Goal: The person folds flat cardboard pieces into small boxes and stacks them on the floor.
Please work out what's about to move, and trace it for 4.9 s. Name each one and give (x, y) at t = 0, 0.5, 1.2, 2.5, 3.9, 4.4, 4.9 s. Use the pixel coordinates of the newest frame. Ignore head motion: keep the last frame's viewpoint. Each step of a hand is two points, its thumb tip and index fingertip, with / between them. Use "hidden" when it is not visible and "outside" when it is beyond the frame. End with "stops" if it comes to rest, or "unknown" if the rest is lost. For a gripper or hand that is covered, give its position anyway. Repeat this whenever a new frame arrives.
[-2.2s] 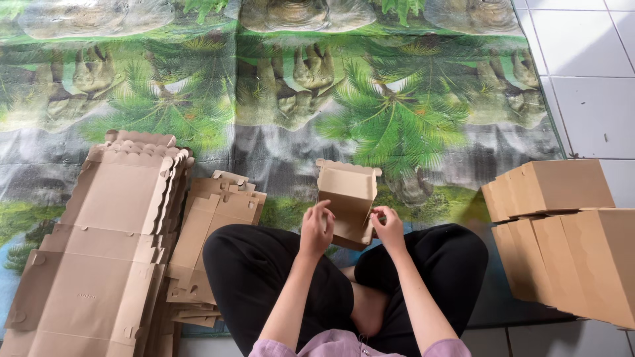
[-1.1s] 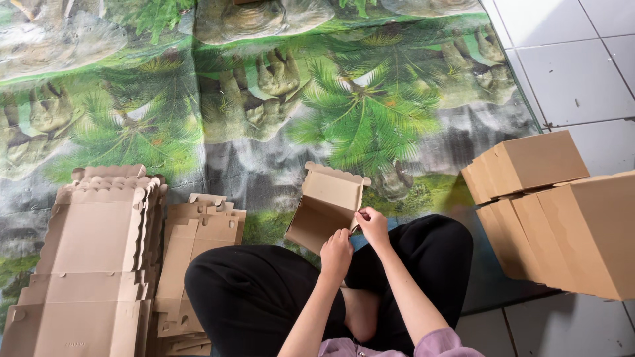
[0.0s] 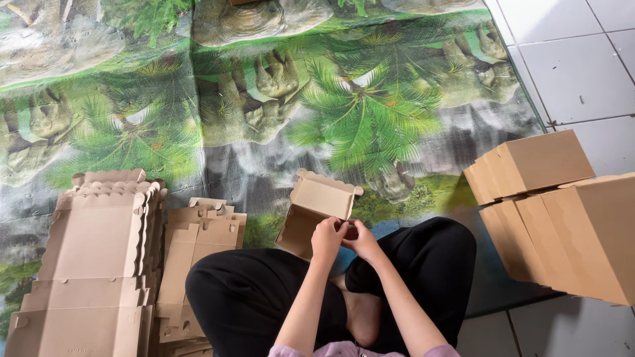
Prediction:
left hand: (348, 224)/(340, 228) (341, 231)/(340, 229) (337, 235)/(334, 232) (336, 235)/(337, 230) (343, 219)/(340, 221) (339, 223)/(337, 227) (337, 221)/(333, 220)
right hand: (333, 241)/(343, 222) (347, 233)/(351, 224) (337, 231)/(348, 228) (338, 228)/(347, 224) (348, 222)/(354, 218) (345, 219)/(351, 221) (346, 226)/(347, 235)

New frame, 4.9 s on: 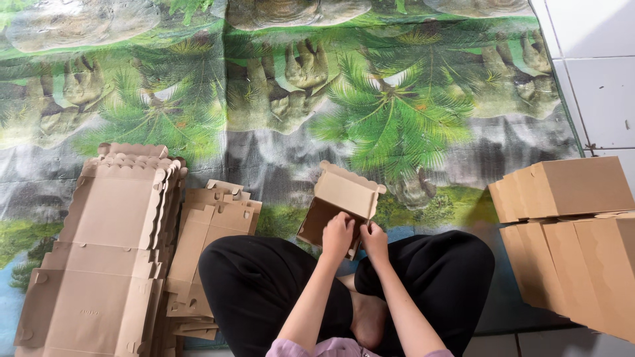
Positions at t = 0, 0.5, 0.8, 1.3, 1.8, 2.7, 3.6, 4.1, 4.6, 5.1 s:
small brown cardboard box with scalloped lid: (339, 208) (350, 202) (363, 193) (353, 193) (354, 190) (338, 195) (328, 201) (327, 201) (342, 206) (355, 200)
left hand: (352, 221)/(348, 220) (300, 219)/(296, 211) (317, 216)/(309, 210) (326, 226)/(314, 213) (325, 225)/(316, 212) (324, 225)/(316, 213) (302, 213)/(311, 215) (312, 218)/(311, 217) (339, 236)/(335, 233) (318, 226)/(317, 204)
right hand: (361, 227)/(361, 237) (368, 226)/(363, 231) (366, 215)/(359, 227) (382, 210)/(377, 220) (374, 219)/(380, 216) (370, 220)/(372, 212) (362, 228)/(350, 218) (362, 231)/(350, 215) (341, 238)/(341, 222) (375, 225)/(390, 223)

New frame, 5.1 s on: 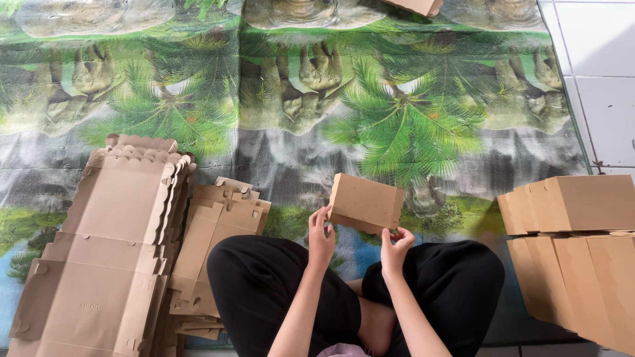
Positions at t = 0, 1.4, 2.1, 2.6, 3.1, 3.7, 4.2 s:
small brown cardboard box with scalloped lid: (366, 204) (374, 220) (372, 221) (359, 217) (346, 199) stops
left hand: (330, 228)/(330, 207) (361, 258)/(360, 254) (363, 255)/(361, 256) (341, 247)/(341, 245) (344, 240)/(344, 235) (345, 244)/(348, 238) (338, 239)/(337, 225)
right hand: (385, 230)/(400, 229) (370, 257)/(369, 252) (378, 247)/(373, 244) (361, 243)/(374, 220) (349, 238)/(349, 236) (356, 238)/(359, 231) (359, 239)/(358, 233)

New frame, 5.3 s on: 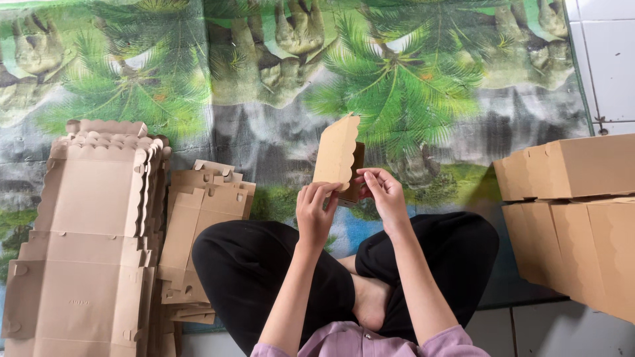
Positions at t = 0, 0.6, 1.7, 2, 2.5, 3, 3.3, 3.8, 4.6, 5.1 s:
small brown cardboard box with scalloped lid: (340, 161) (338, 160) (336, 162) (338, 161) (339, 165) (339, 166) (342, 168) (348, 175) (353, 186) (338, 197)
left hand: (335, 189)/(339, 186) (345, 201)/(343, 196) (328, 197)/(327, 199) (332, 198)/(330, 201) (332, 199)/(329, 203) (333, 200)/(331, 204) (338, 206)/(335, 204) (339, 214)/(336, 211) (353, 218)/(348, 219) (344, 222)/(341, 193)
right hand: (366, 173)/(358, 171) (343, 189)/(346, 179) (342, 194)/(345, 184) (341, 193)/(344, 190) (337, 201)/(338, 198) (338, 204)/(340, 204) (346, 207)/(347, 208) (348, 216)/(347, 214) (362, 209)/(364, 212) (347, 211)/(344, 209)

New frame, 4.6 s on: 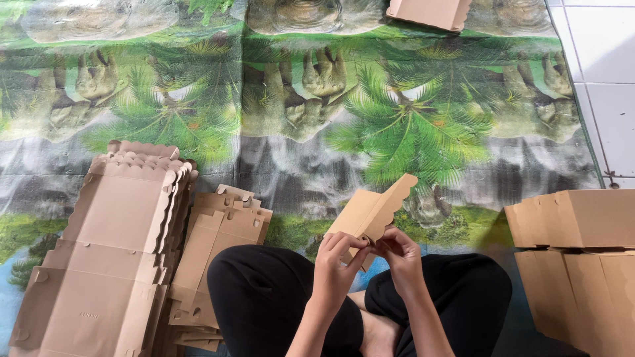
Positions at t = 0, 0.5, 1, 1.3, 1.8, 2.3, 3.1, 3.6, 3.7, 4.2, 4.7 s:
small brown cardboard box with scalloped lid: (369, 218) (354, 228) (348, 223) (351, 224) (359, 229) (372, 246) (375, 221) stops
left hand: (369, 248)/(364, 249) (359, 253)/(357, 224) (349, 245)/(343, 214) (372, 258)/(357, 215) (348, 238)/(334, 209) (341, 235)/(331, 197) (372, 233)/(365, 238) (378, 239)/(375, 237) (382, 239)/(375, 237) (383, 241)/(383, 239) (382, 241)/(380, 239)
right hand: (376, 241)/(378, 244) (362, 242)/(359, 240) (359, 243)/(352, 237) (364, 242)/(362, 244) (408, 229)/(412, 220) (433, 213)/(434, 209) (384, 240)/(381, 235) (387, 244)/(388, 241) stops

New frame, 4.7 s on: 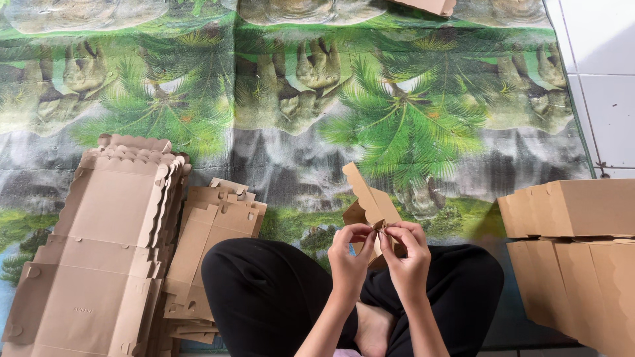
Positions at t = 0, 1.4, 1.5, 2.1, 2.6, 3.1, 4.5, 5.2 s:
small brown cardboard box with scalloped lid: (371, 213) (356, 231) (359, 227) (363, 225) (362, 226) (363, 226) (364, 222) (385, 220)
left hand: (375, 233)/(373, 231) (381, 247)/(382, 249) (377, 245)/(377, 246) (381, 242)/(380, 244) (382, 244)/(380, 244) (380, 243)/(378, 244) (377, 242)/(374, 247) (330, 234)/(333, 235)
right hand: (383, 235)/(384, 231) (391, 250)/(389, 245) (391, 254)/(387, 241) (392, 245)/(397, 242) (389, 243)/(393, 241) (388, 244)/(392, 241) (366, 257)/(381, 226) (402, 235)/(418, 222)

